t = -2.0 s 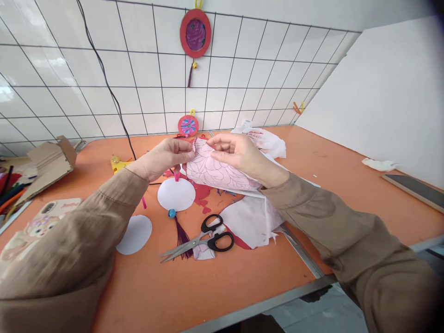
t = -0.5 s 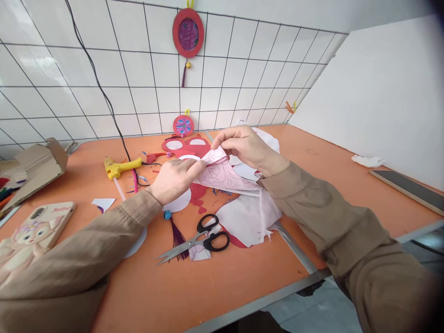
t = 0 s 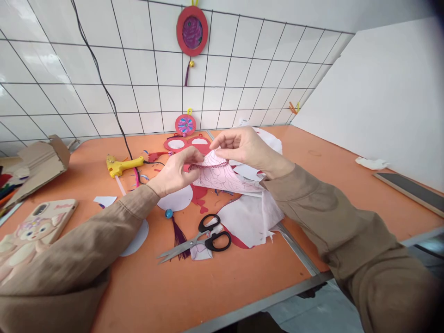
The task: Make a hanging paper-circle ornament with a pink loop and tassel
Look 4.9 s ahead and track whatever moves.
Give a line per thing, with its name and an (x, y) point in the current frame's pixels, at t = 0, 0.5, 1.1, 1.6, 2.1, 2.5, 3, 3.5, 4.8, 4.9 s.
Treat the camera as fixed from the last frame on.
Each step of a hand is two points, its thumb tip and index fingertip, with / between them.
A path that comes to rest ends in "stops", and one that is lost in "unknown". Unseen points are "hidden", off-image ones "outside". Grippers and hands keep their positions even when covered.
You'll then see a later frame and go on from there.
pink floral-patterned fabric: (221, 174) (220, 176) (214, 180) stops
left hand: (201, 169)/(201, 164) (212, 168)/(198, 171) (214, 162)/(201, 172) (213, 164)/(201, 168) (210, 167)/(201, 167) (210, 164)/(206, 163) (208, 165)/(214, 169) (208, 168)/(211, 176) (213, 164)/(199, 170) (213, 167)/(199, 171)
right hand: (214, 154)/(212, 153) (210, 163)/(220, 164) (211, 177)/(228, 170) (206, 173)/(226, 169) (214, 170)/(223, 174) (213, 167)/(222, 172) (213, 166)/(221, 171) (212, 167)/(218, 174) (204, 170)/(223, 170) (205, 169)/(223, 169)

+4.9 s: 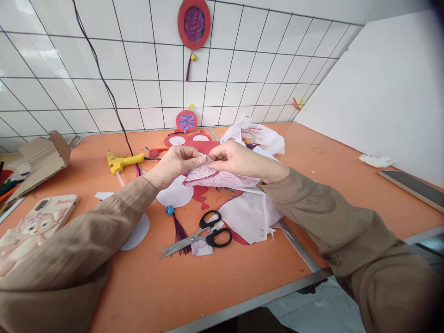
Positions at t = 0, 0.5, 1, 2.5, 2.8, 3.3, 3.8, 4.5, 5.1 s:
pink floral-patterned fabric: (216, 179) (215, 176) (201, 169) (222, 187) (226, 185) (223, 181) (223, 178) (222, 178) (210, 181)
left hand: (215, 163)/(200, 168) (207, 153)/(194, 165) (208, 149)/(209, 175) (212, 196)/(210, 192) (216, 193)/(217, 188) (207, 177)/(199, 171) (205, 167)/(194, 172) (195, 163)/(188, 170) (200, 158)/(193, 163)
right hand: (206, 166)/(225, 166) (207, 162)/(227, 160) (202, 171)/(217, 177) (212, 167)/(195, 171) (218, 165)/(212, 165) (222, 156)/(202, 151) (222, 155)/(208, 151) (220, 154)/(210, 150) (215, 143)/(208, 142)

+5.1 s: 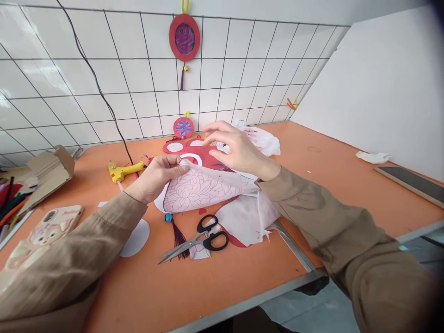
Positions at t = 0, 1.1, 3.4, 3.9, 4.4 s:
pink floral-patterned fabric: (205, 188) (203, 169) (195, 187) (203, 170) (205, 166)
left hand: (194, 167)/(189, 171) (182, 159)/(180, 165) unknown
right hand: (208, 152)/(201, 151) (208, 155)/(223, 158) (199, 182)/(209, 183) unknown

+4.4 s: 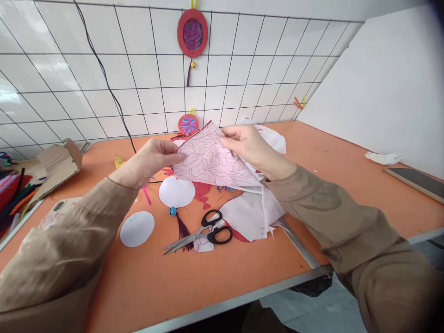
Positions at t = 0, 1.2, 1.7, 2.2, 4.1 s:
pink floral-patterned fabric: (211, 160) (210, 168) (208, 171) (203, 171) (210, 189)
left hand: (190, 157)/(182, 164) (190, 159)/(190, 149) (187, 157)/(183, 158) (188, 154)/(181, 158) (175, 197)/(183, 197)
right hand: (216, 140)/(216, 144) (207, 158)/(219, 164) unknown

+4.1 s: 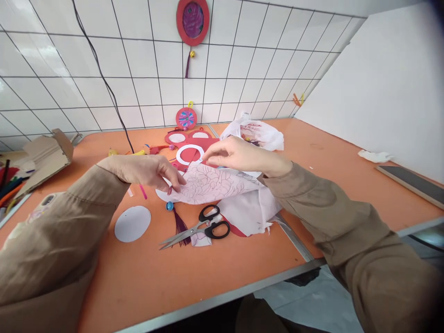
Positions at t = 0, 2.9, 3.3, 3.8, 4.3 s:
pink floral-patterned fabric: (208, 184) (207, 170) (208, 167) (205, 173) (199, 165)
left hand: (172, 192)/(180, 192) (199, 160)/(196, 150) (190, 157)/(185, 165) (194, 169)/(197, 156) (188, 149)/(184, 157)
right hand: (207, 164)/(204, 169) (204, 151)/(203, 158) (214, 156)/(196, 150) (209, 154)/(209, 153) (200, 164)/(205, 156)

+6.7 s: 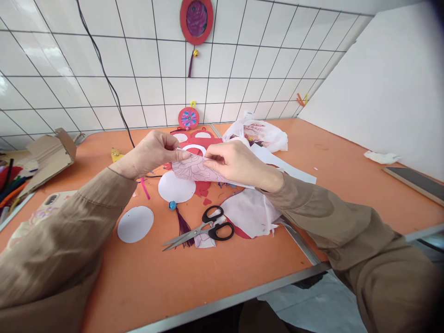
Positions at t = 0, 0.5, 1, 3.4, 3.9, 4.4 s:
pink floral-patterned fabric: (201, 170) (201, 170) (198, 168) (215, 173) stops

